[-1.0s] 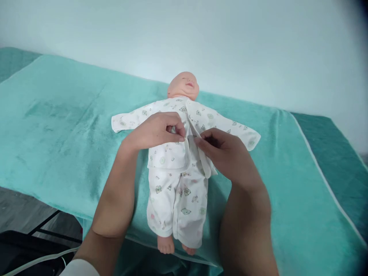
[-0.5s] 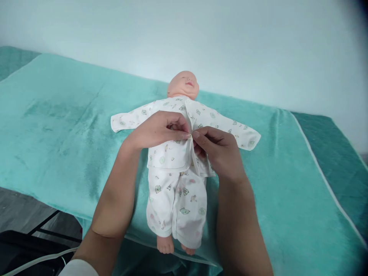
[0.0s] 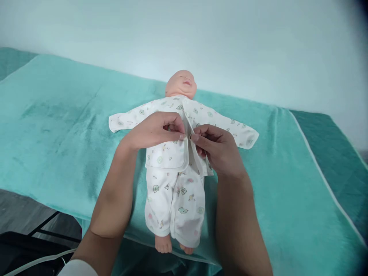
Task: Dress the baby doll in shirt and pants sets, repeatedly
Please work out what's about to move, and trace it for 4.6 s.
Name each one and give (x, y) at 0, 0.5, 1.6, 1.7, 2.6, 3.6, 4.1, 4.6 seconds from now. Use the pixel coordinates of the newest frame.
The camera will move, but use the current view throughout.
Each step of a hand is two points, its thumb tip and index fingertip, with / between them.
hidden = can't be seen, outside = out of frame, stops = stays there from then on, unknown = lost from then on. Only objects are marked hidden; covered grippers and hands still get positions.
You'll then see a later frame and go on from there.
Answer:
left hand: (185, 137)/(181, 138) (186, 137)/(181, 137) (181, 138)/(182, 137) (182, 139)/(181, 137) (186, 134)/(183, 141) (185, 112)/(190, 101) stops
right hand: (188, 135)/(192, 139) (191, 133)/(191, 138) (180, 143)/(190, 139) (180, 144)/(190, 139) (186, 138)/(194, 134) (193, 128)/(189, 119) (189, 117)/(184, 106) (186, 116)/(182, 102)

